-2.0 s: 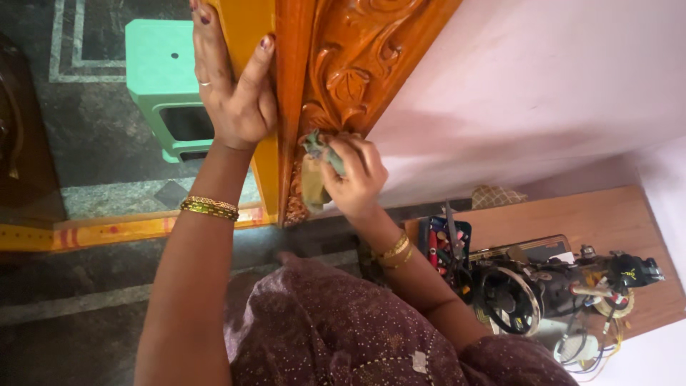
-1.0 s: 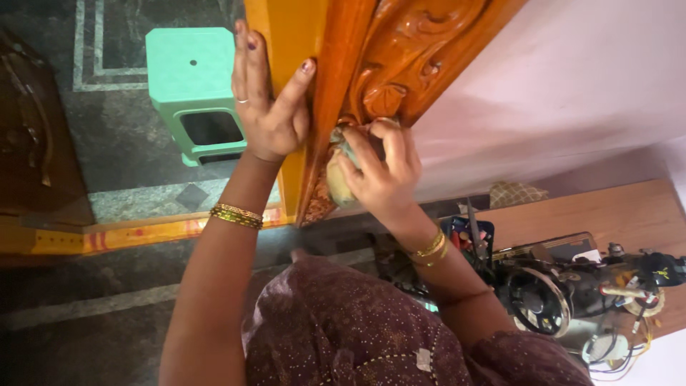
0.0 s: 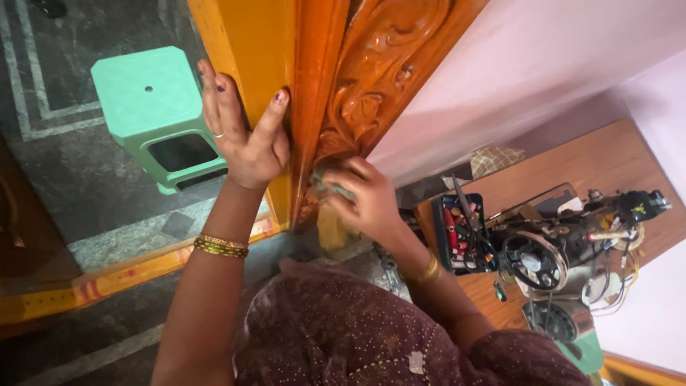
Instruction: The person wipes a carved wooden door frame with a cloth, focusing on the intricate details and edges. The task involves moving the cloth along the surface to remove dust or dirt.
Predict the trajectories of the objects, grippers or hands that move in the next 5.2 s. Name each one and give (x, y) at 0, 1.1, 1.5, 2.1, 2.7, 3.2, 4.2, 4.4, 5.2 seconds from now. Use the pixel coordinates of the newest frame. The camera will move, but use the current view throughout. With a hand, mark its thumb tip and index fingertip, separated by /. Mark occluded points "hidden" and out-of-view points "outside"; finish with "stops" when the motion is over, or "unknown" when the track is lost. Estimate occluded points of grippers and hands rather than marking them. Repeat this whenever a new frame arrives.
green and yellow cloth: (331, 202) (312, 195) (328, 150) (327, 169) (334, 167) (313, 173) (318, 166) (321, 161) (304, 174)
left hand: (274, 109)/(286, 93) (256, 98)/(264, 78) (254, 100)/(261, 79) (254, 102)/(266, 81) (256, 104)/(269, 86) (254, 106)/(266, 88) (249, 101)/(260, 84) (252, 100)/(259, 81) (250, 95)/(259, 79)
right hand: (330, 190)/(329, 173) (312, 205)/(303, 188) (326, 158)/(333, 146) (322, 185)/(316, 175) (330, 183)/(327, 170) (308, 190)/(306, 173) (304, 189)/(305, 172) (324, 173)/(324, 158) (305, 183)/(303, 175)

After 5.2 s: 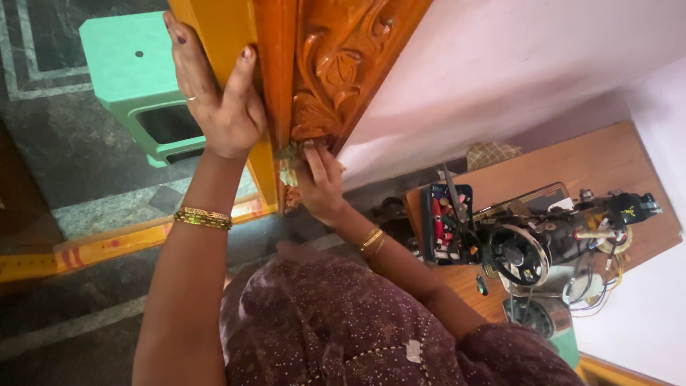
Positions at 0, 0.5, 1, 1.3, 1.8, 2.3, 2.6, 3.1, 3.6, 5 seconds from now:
green and yellow cloth: (297, 157) (300, 182) (299, 179) (293, 182) (317, 197) (305, 164) (295, 182) (290, 165) (284, 184) (278, 213)
left hand: (243, 66)/(252, 49) (242, 71)/(252, 51) (244, 79)/(253, 56) (243, 76)/(251, 49) (250, 93)/(253, 70) (258, 111)/(263, 86) (264, 115)/(267, 90) (260, 129)/(267, 98) (250, 160)/(271, 122) (271, 220)/(259, 196)
right hand: (298, 166)/(296, 157) (309, 179)/(307, 163) (308, 177)/(299, 160) (305, 177)/(307, 155) (323, 194)/(327, 178) (303, 171)/(301, 158) (301, 183)/(298, 167) (297, 166)/(300, 151) (296, 196)/(285, 181) (286, 200)/(281, 184)

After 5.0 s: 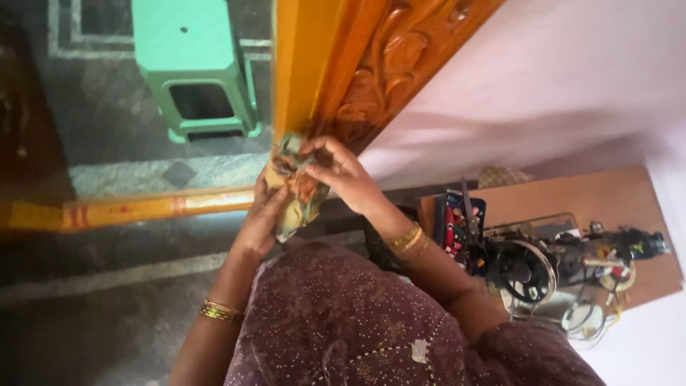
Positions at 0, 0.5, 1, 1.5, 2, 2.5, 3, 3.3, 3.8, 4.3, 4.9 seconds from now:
green and yellow cloth: (295, 184) (268, 10) (333, 78) outside outside outside outside outside (430, 93) outside outside
left hand: (286, 191)/(277, 167) (292, 99)/(253, 30) (345, 105)/(355, 84) outside outside outside outside outside (412, 128)/(431, 70) (533, 35)/outside outside
right hand: (305, 172)/(303, 156) (391, 124)/(417, 97) (351, 106)/(383, 85) (343, 102)/(377, 79) (343, 97)/(379, 73) (345, 95)/(380, 72) (348, 105)/(379, 83) (346, 103)/(379, 79) (349, 164)/(414, 129) outside outside

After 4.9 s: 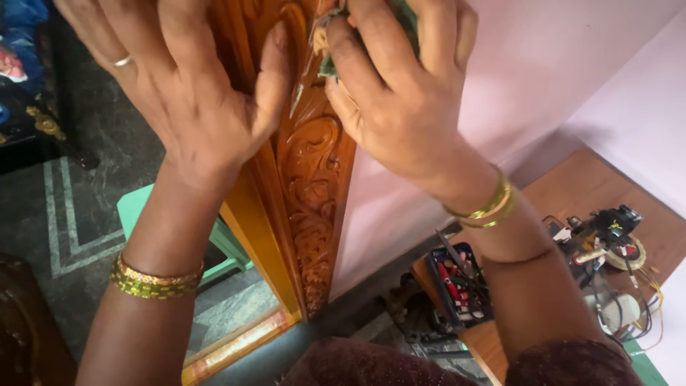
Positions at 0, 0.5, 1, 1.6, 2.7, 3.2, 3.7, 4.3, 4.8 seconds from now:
green and yellow cloth: (359, 30) (370, 8) (379, 4) (387, 4) hidden hidden (315, 85) (303, 209) (303, 167)
left hand: (256, 61)/outside (256, 60)/outside (266, 63)/outside (266, 66)/outside (257, 68)/outside (247, 70)/outside (218, 70)/(190, 26) (228, 113)/(187, 72) (232, 128)/(205, 85)
right hand: (354, 71)/(343, 28) (363, 38)/(352, 16) (356, 48)/(342, 29) (365, 46)/(350, 28) unknown

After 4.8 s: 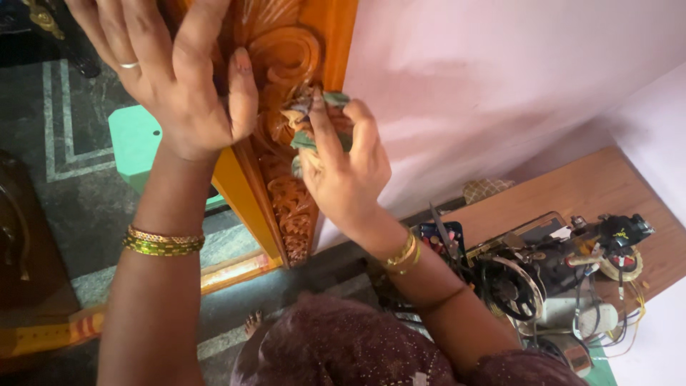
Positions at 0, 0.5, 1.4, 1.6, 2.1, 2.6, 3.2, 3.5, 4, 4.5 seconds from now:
green and yellow cloth: (314, 123) (313, 152) (310, 128) (310, 134) (320, 135) (309, 99) (272, 98) (246, 116) (246, 114) (307, 115)
left hand: (239, 63)/(214, 0) (235, 57)/outside (241, 70)/(230, 12) (235, 61)/(220, 4) (245, 80)/(198, 22) (262, 136)/(225, 94) (257, 145)/(223, 105) (254, 143)/(221, 99) (256, 149)/(227, 104) (260, 148)/(233, 107)
right hand: (314, 135)/(313, 97) (313, 149)/(323, 122) (310, 138)/(320, 95) (302, 137)/(320, 97) (311, 140)/(326, 111) (318, 105)/(309, 62) (272, 92)/(280, 53) (245, 120)/(245, 77) (250, 106)/(247, 61) (301, 87)/(314, 65)

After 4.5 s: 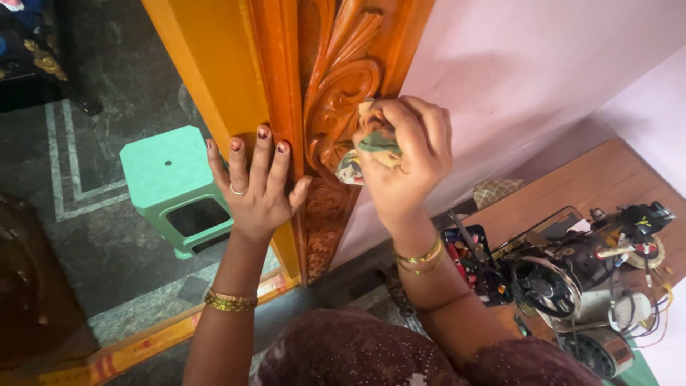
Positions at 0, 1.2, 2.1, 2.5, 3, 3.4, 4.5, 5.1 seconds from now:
green and yellow cloth: (369, 145) (317, 169) (319, 192) (340, 200) (327, 207) (335, 177) (347, 207) (336, 212)
left hand: (307, 175)/(284, 140) (305, 182)/(290, 150) (310, 206)/(291, 166) (309, 197)/(285, 162) (308, 200)/(285, 165) (306, 200)/(285, 165) (304, 204)/(287, 174) (285, 193)/(288, 178)
right hand: (360, 119)/(378, 100) (310, 163)/(320, 131) (319, 180)/(324, 153) (332, 199)/(335, 177) (323, 199)/(331, 179) (333, 156)/(346, 141) (339, 197)/(347, 185) (336, 207)/(339, 185)

